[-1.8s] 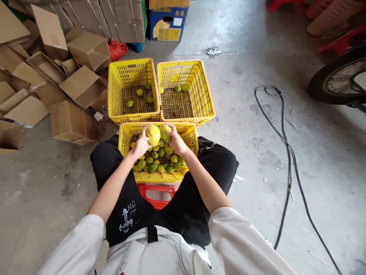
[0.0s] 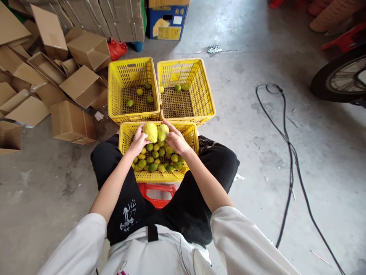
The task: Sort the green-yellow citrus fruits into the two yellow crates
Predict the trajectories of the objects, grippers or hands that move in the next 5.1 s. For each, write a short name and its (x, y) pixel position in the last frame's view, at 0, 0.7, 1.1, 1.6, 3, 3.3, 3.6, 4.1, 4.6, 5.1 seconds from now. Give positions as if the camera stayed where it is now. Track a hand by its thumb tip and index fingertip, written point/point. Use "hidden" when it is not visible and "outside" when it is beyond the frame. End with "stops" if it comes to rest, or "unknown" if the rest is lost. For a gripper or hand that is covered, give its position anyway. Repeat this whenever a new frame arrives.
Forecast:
yellow citrus fruit: (150, 132) (154, 136) (153, 135) (154, 134) (153, 134) (152, 133) (150, 134) (150, 138) (135, 134) (129, 134)
green-yellow citrus fruit: (163, 132) (166, 132) (165, 132) (167, 132) (167, 133) (165, 132) (164, 131) (163, 136) (179, 134) (184, 137)
left hand: (149, 135)/(149, 122) (158, 138)/(151, 125) (149, 135)/(153, 124) (153, 135)/(152, 124) (157, 137)/(152, 123) (152, 133)/(149, 120) (151, 136)/(149, 122) (153, 136)/(151, 129) (131, 128)/(136, 127) (122, 124)/(129, 126)
right hand: (166, 133)/(162, 122) (166, 135)/(165, 123) (170, 131)/(166, 123) (169, 129)/(168, 124) (169, 130)/(169, 124) (169, 132)/(166, 124) (167, 131)/(163, 123) (162, 133)/(161, 127) (179, 124)/(177, 126) (182, 125)/(181, 129)

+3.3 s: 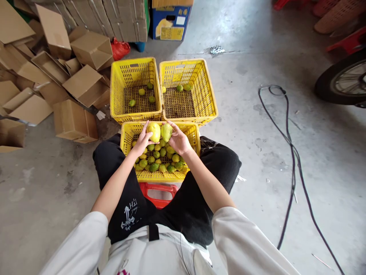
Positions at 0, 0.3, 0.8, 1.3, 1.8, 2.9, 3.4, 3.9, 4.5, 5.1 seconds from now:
yellow citrus fruit: (154, 132) (152, 134) (152, 137) (137, 132) (130, 133) (133, 156) (132, 165) (128, 112) (154, 96) (154, 96)
green-yellow citrus fruit: (166, 132) (165, 131) (164, 136) (180, 134) (185, 137) (182, 125) (179, 110) (176, 94) stops
left hand: (154, 132)/(151, 119) (153, 135)/(151, 122) (155, 136)/(152, 129) (133, 127)/(138, 126) (124, 123)/(131, 125) (136, 151)/(131, 153) (137, 161)/(132, 161) (135, 111)/(132, 107) (155, 120)/(149, 119) (148, 154)/(146, 145)
right hand: (171, 132)/(168, 124) (168, 130)/(165, 122) (164, 132)/(163, 126) (181, 124)/(179, 126) (184, 125)/(183, 129) (193, 110)/(184, 114) unknown

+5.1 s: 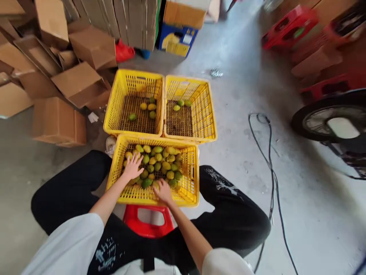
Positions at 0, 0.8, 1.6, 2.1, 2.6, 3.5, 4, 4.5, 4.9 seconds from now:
yellow-green citrus fruit: hidden hidden hidden hidden hidden hidden hidden (182, 172) (173, 174)
left hand: (142, 167)/(140, 156) (141, 164)/(140, 165) (149, 163)/(149, 157) (152, 168)/(149, 160) (152, 170)/(148, 163) (166, 159)/(163, 152) unknown
right hand: (155, 186)/(156, 182) (165, 169)/(168, 157) (155, 161)/(152, 154) (152, 159)/(152, 152) (157, 176)/(155, 174) unknown

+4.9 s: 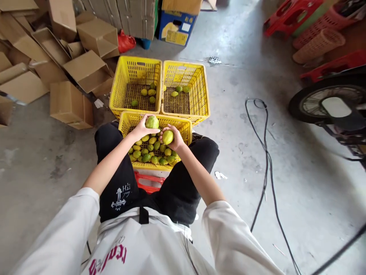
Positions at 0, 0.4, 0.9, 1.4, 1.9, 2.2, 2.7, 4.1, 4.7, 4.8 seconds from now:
green citrus fruit: (152, 123) (151, 127) (148, 129) (151, 126) (150, 128) (149, 125) (151, 127) (146, 127) (149, 125) (149, 125)
yellow-green citrus fruit: (168, 137) (168, 129) (175, 132) (171, 126) (171, 130) (168, 126) (172, 128) stops
left hand: (159, 132)/(154, 119) (150, 117)/(153, 119) (151, 121)/(152, 123) (149, 116)/(152, 120) (154, 122)/(152, 120) (146, 116)/(151, 116) (150, 118)/(152, 120) (142, 117)/(148, 120) (151, 118)/(149, 119) (152, 121)/(150, 119)
right hand: (167, 122)/(166, 129) (174, 120)/(171, 122) (174, 123)/(173, 123) (177, 119)/(172, 121) (172, 123)/(172, 121) (174, 124)/(172, 120) (172, 118)/(170, 123) (173, 121)/(170, 122) stops

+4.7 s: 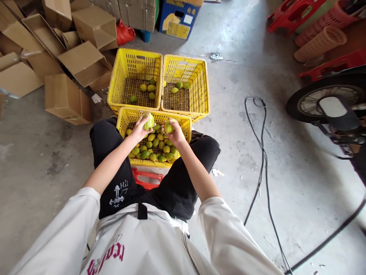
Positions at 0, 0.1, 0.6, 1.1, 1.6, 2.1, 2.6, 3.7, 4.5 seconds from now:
left hand: (150, 114)/(149, 115) (151, 117)/(149, 115) (155, 121)/(152, 111) (155, 127)/(152, 112) (153, 116)/(152, 113) (154, 119)/(153, 118) (150, 116)/(153, 116) (150, 117)/(151, 117) (152, 120)/(152, 118)

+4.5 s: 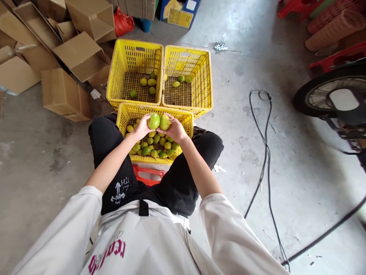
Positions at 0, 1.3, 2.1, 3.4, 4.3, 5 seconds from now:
right hand: (167, 118)/(165, 114) (168, 117)/(170, 117) (160, 124)/(167, 119) (169, 115)/(165, 118) (166, 116)/(168, 116) (163, 117)/(165, 116)

